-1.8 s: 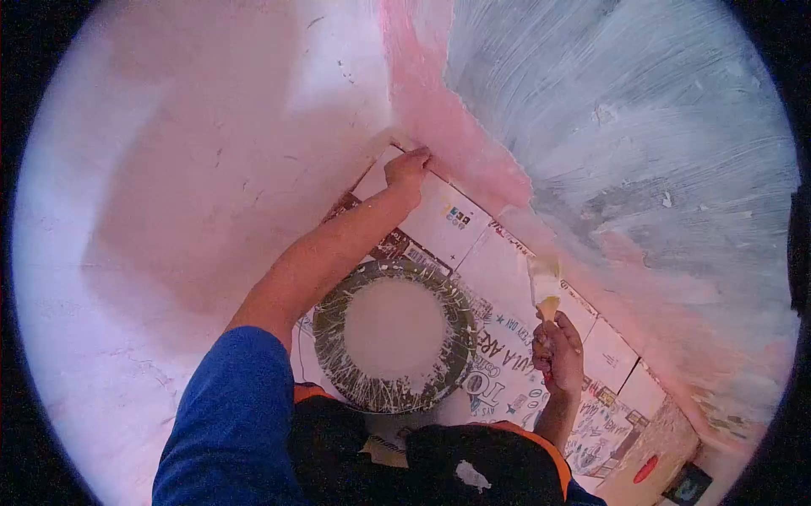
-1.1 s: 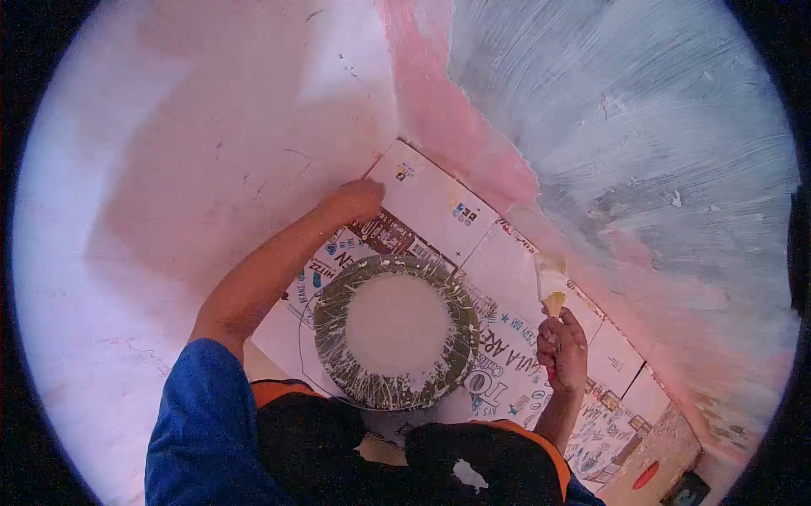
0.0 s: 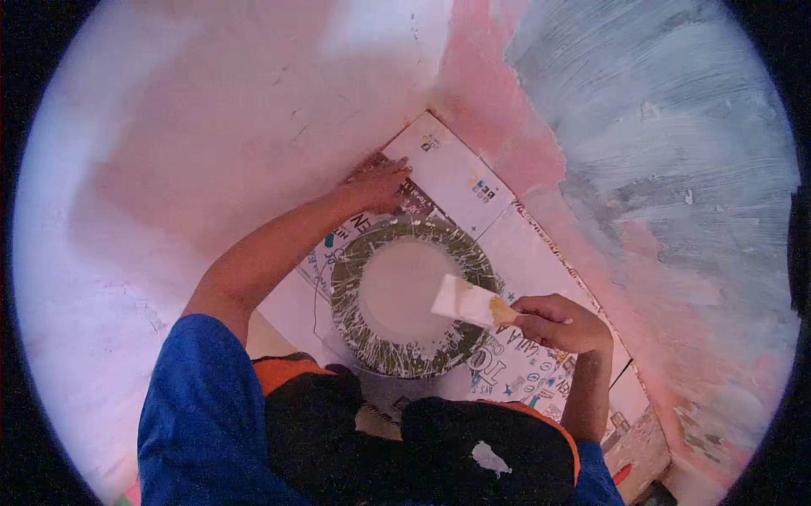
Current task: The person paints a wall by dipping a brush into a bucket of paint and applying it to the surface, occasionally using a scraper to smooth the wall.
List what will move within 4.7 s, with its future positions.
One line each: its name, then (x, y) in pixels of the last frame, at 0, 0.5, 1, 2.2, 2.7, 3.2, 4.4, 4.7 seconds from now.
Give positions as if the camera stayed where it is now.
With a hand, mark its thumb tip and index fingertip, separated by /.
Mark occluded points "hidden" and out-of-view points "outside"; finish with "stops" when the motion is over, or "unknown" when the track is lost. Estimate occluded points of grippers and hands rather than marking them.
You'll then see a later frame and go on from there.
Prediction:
paintbrush with red-tipped wooden handle: (498, 311) (502, 290) (524, 284) (434, 147) (438, 117) (500, 102) (484, 30) (590, 163)
left hand: (402, 196)/(406, 167) (457, 141)/(455, 133) (454, 122)/(458, 126) (408, 186)/(410, 162) (415, 177)/(418, 153) (420, 176)/(419, 145) stops
right hand: (519, 322)/(512, 326) (515, 301)/(502, 305) (538, 299)/(524, 299) (429, 151)/(422, 155) (431, 119)/(426, 123) (499, 111)/(496, 110) (470, 40)/(462, 46) (599, 178)/(581, 162)

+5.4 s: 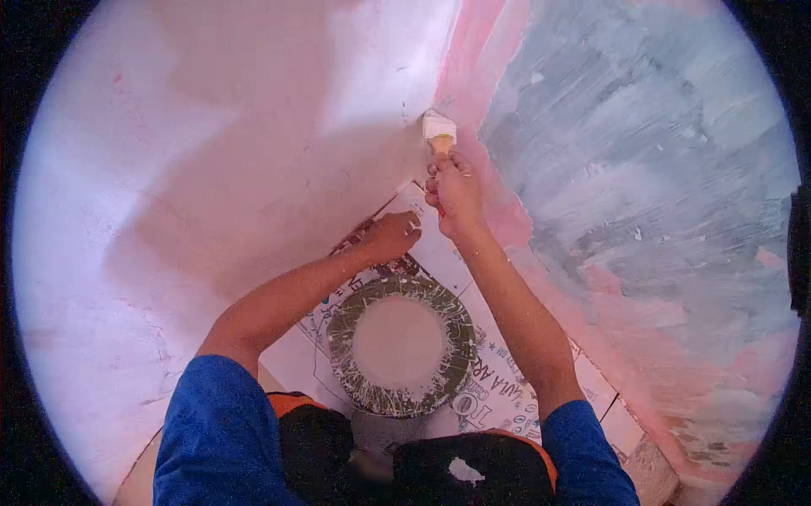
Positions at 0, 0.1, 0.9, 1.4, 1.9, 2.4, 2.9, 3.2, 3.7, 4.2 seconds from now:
paintbrush with red-tipped wooden handle: (441, 147) (445, 133) (478, 163) (499, 115) (494, 161) (490, 297) (414, 347) (426, 344) (436, 312) (472, 341)
left hand: (418, 235)/(414, 227) (408, 236)/(405, 229) (435, 192)/(435, 183) (399, 205)/(395, 195) (428, 217)/(425, 205) (396, 243)/(388, 247) (353, 242)/(349, 246) (368, 247)/(366, 254) (371, 258)/(368, 259) (381, 256)/(379, 263)
right hand: (436, 153)/(433, 157) (439, 144)/(436, 147) (482, 188)/(471, 176) (493, 138)/(495, 118) (497, 186)/(504, 161) (501, 314)/(493, 303) (424, 352)/(436, 361) (446, 359)/(440, 342) (455, 341)/(440, 312) (488, 351)/(481, 348)

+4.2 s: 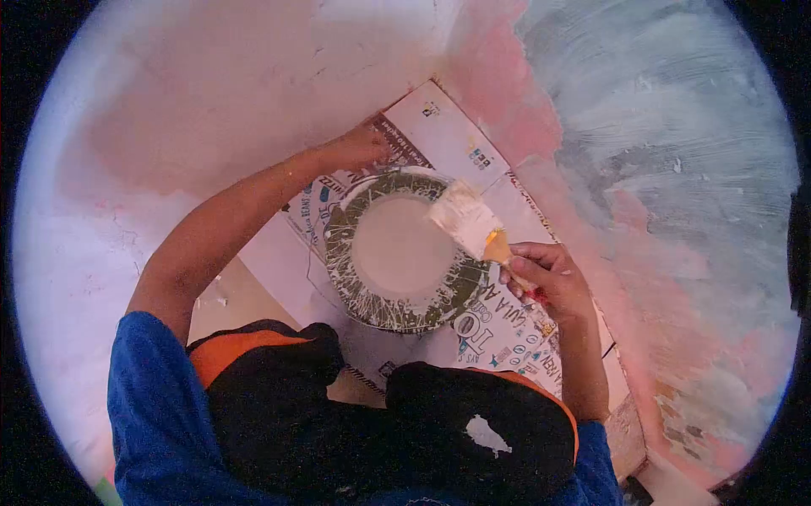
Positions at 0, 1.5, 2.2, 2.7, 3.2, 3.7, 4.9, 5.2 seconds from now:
paintbrush with red-tipped wooden handle: (495, 247) (424, 261) (494, 286) (510, 179) (470, 38) (491, 60) (566, 68) (582, 170)
left hand: (391, 149)/(387, 158) (386, 155)/(382, 160) (392, 159)/(389, 166) (433, 98)/(434, 105) (434, 102)/(431, 109) (432, 117)/(427, 122) (484, 59)/(479, 61) outside
right hand: (514, 260)/(503, 258) (435, 263)/(446, 262) (506, 297)/(512, 300) (513, 204)/(496, 208) (458, 38)/(452, 38) (477, 53)/(475, 57) (570, 91)/(581, 82) (580, 185)/(588, 184)

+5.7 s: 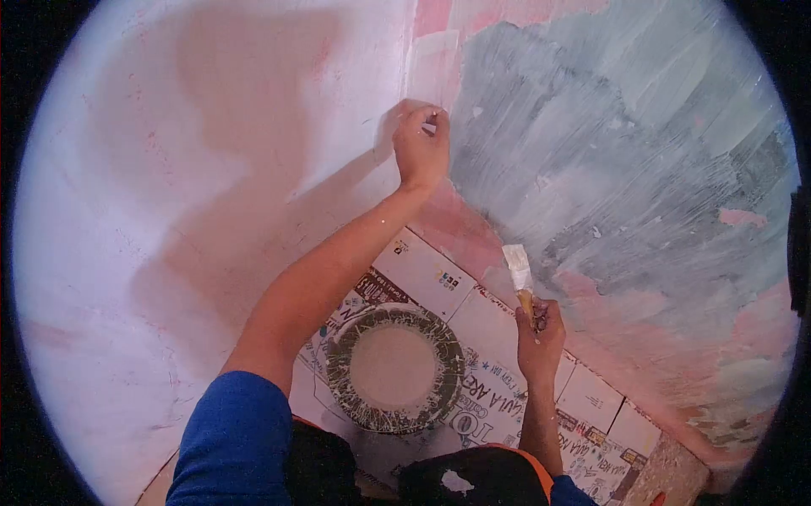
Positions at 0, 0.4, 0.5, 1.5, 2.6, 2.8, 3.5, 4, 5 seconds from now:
paintbrush with red-tipped wooden handle: (525, 297) (520, 314) (516, 319) (434, 362) (410, 239) (413, 170) (432, 220) (418, 359) (421, 245)
left hand: (443, 115)/(442, 114) (364, 255)/(364, 253) (342, 286)/(341, 286) (283, 375)/(279, 374) (386, 276)/(378, 276) (378, 276)/(371, 280) (381, 289)/(375, 290) (386, 297)/(385, 290) (396, 264)/(394, 268)
right hand: (524, 310)/(533, 305) (521, 328)/(530, 323) (512, 333)/(520, 328) (450, 372)/(442, 360) (407, 238)/(400, 239) (399, 180)/(396, 183) (423, 219)/(420, 225) (437, 361)/(438, 358) (420, 238)/(422, 235)

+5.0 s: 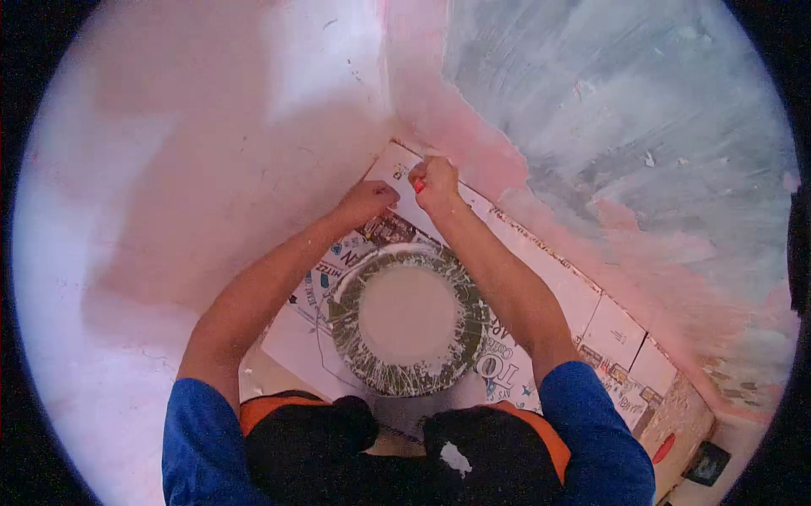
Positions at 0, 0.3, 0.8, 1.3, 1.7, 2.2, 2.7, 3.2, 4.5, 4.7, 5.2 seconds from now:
paintbrush with red-tipped wooden handle: (424, 170) (447, 195) (463, 157) (472, 124) (420, 310) (486, 305) (482, 215) (383, 176) (408, 163) (417, 161) (443, 176)
left hand: (395, 195)/(395, 199) (389, 202)/(387, 207) (412, 203)/(407, 209) (410, 206)/(405, 213) (411, 215)/(416, 188) (415, 212)/(415, 180) (406, 209)/(410, 178) (402, 208)/(406, 190) (408, 210)/(415, 184) (407, 206)/(414, 181) (402, 207)/(402, 171)
right hand: (421, 160)/(423, 157) (453, 172)/(457, 178) (460, 143)/(466, 146) (473, 119)/(472, 125) (440, 321)/(440, 317) (501, 316)/(502, 310) (493, 217)/(480, 223) (380, 162)/(376, 161) (405, 160)/(401, 160) (413, 149)/(410, 151) (434, 178)/(437, 177)

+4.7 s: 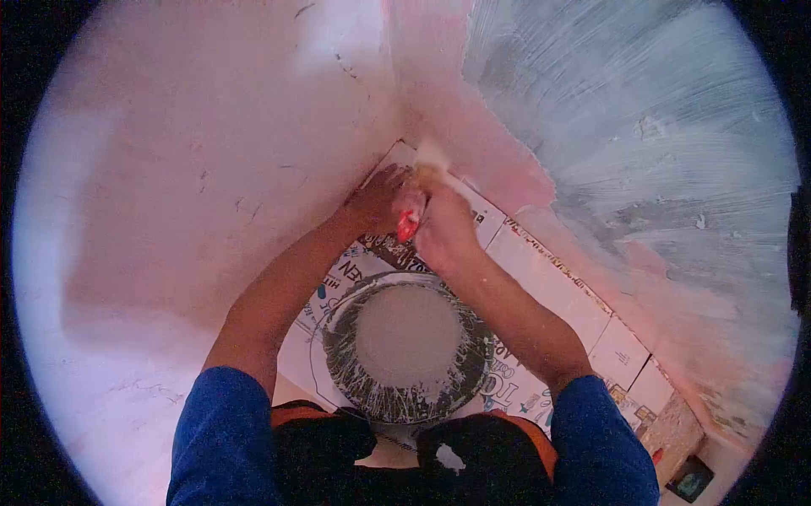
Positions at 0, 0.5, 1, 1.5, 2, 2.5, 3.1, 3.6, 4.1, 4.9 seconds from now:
paintbrush with red-tipped wooden handle: (424, 180) (455, 192) (476, 205) (425, 159) (477, 239) (534, 219) (541, 312) (462, 367) (532, 234) (505, 221)
left hand: (413, 216)/(422, 185) (408, 217)/(410, 175) (405, 217)/(409, 176) (397, 230)/(397, 187) (403, 224)/(397, 186) (399, 222)/(396, 185) (402, 220)/(398, 184) (406, 216)/(404, 188) (419, 222)/(420, 203) (408, 222)/(409, 204)
right hand: (421, 164)/(417, 167) (445, 193)/(449, 193) (477, 208)/(472, 207) (423, 175)/(423, 173) (481, 241)/(479, 248) (532, 227)/(532, 221) (550, 338)/(540, 338) (485, 377)/(491, 369) (530, 237)/(531, 236) (500, 225)/(497, 227)

